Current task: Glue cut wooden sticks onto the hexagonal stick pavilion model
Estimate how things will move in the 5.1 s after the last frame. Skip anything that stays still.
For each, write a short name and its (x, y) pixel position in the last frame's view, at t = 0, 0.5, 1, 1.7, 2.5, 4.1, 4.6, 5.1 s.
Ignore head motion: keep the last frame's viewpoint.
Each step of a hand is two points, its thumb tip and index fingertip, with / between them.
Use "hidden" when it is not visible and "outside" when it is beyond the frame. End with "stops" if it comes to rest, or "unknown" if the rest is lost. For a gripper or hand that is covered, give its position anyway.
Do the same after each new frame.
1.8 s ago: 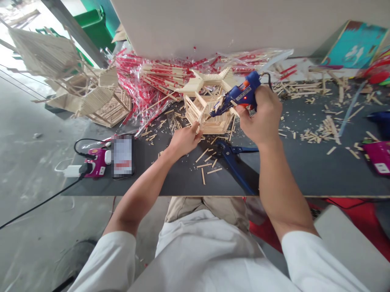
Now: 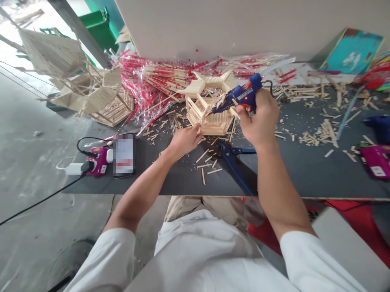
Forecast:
blue hot glue gun: (244, 93) (244, 94) (244, 93) (243, 93) (245, 95) (266, 111) (276, 113) (276, 113)
short cut wooden stick: (204, 118) (203, 119) (202, 119) (202, 118) (203, 118) (201, 138) (203, 138) (202, 143)
left hand: (201, 134)/(197, 131) (202, 134)/(198, 130) (201, 134)/(197, 131) (202, 135)/(198, 129) (202, 135)/(197, 130) (203, 141)/(200, 142) (203, 143)/(202, 144) (202, 148)/(205, 151)
right hand: (238, 108)/(245, 101) (236, 106)/(245, 102) (237, 106)/(245, 101) (237, 108)/(244, 100) (237, 105)/(245, 98) (269, 108)/(271, 103) unknown

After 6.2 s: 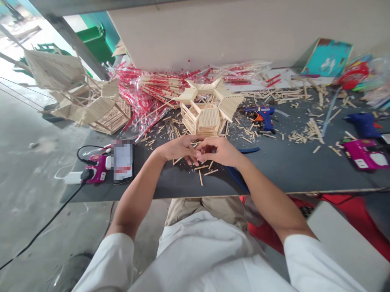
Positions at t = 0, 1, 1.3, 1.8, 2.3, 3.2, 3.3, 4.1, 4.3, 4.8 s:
short cut wooden stick: (196, 146) (197, 121) (196, 122) (197, 120) (196, 121) (197, 119) (197, 119) stops
left hand: (203, 156)/(208, 139) (194, 132)/(194, 128) (193, 132)/(193, 127) (194, 130)/(193, 124) (194, 129)/(193, 125) (194, 129)/(192, 125) (194, 129)/(192, 125) (195, 130)/(192, 124) (196, 130)/(193, 124) (199, 130)/(192, 122)
right hand: (197, 159)/(196, 154) (199, 125)/(199, 121) (198, 126)/(198, 122) (199, 126)/(197, 123) (199, 125)/(197, 125) (201, 127)/(196, 123) (202, 127)/(196, 124) (203, 126)/(203, 127) (203, 128)/(205, 127) (216, 122)/(210, 122)

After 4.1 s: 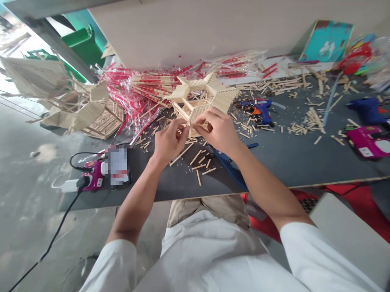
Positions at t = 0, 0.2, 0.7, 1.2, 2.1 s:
left hand: (188, 129)/(185, 124) (189, 129)/(185, 123) (193, 129)/(185, 121) (191, 128)/(189, 122) (190, 135)/(193, 129)
right hand: (195, 125)/(196, 126) (195, 127)/(198, 125) (208, 119)/(202, 120) (239, 96)/(233, 95) (234, 97)/(230, 98)

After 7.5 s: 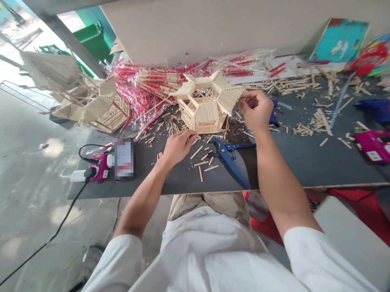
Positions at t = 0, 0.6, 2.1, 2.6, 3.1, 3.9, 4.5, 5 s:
long thin wooden stick: (190, 146) (190, 146) (190, 146) (190, 146) (190, 146) (185, 144) (194, 146) (198, 143)
left hand: (196, 136)/(197, 137) (195, 134)/(184, 137) (141, 119)/(131, 115) (197, 152)/(197, 152) (205, 170)/(202, 173) (188, 148)/(185, 149) (198, 139)/(201, 140) (203, 135)/(204, 138)
right hand: (239, 99)/(242, 98) (239, 98)/(242, 98) (253, 92)/(258, 92) (256, 95)/(258, 92) (264, 98)/(263, 92) (262, 100)/(261, 97) (258, 99)/(256, 96) (247, 100)/(245, 99)

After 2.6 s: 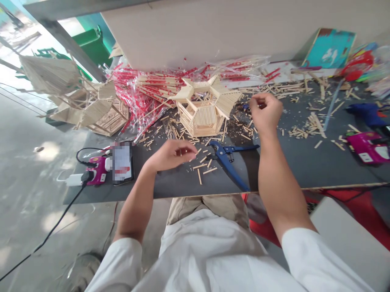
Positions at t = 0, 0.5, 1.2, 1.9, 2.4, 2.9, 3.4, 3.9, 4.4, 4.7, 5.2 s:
long thin wooden stick: (187, 151) (187, 151) (183, 147) (192, 148) (194, 145) (186, 141) (187, 134) (196, 136) stops
left hand: (196, 155)/(196, 155) (204, 173)/(201, 176) (187, 151)/(184, 152) (197, 143)/(200, 143) (202, 138)/(203, 141) (199, 134)/(200, 139) (200, 132)/(200, 137) (202, 132)/(200, 137) (198, 127)/(200, 135) stops
right hand: (253, 100)/(254, 96) (260, 103)/(259, 97) (258, 104)/(257, 101) (255, 104)/(252, 100) (244, 104)/(242, 103) (246, 95)/(241, 95) (197, 110)/(195, 107) (193, 120)/(191, 120) (192, 118)/(189, 118) (195, 114)/(188, 114) (195, 113)/(188, 114)

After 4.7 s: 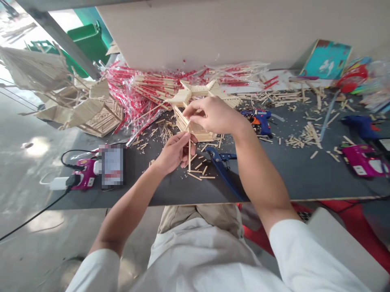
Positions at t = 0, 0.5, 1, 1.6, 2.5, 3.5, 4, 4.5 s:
long thin wooden stick: (190, 149) (188, 150) (188, 151) (188, 153) (188, 127) (188, 123) stops
right hand: (190, 120)/(183, 120) (190, 119)/(183, 119) (192, 117)/(184, 120) (193, 118)/(184, 120) (191, 121)/(183, 120) (195, 108)/(192, 114) (195, 111)/(192, 116) (193, 111)/(191, 116)

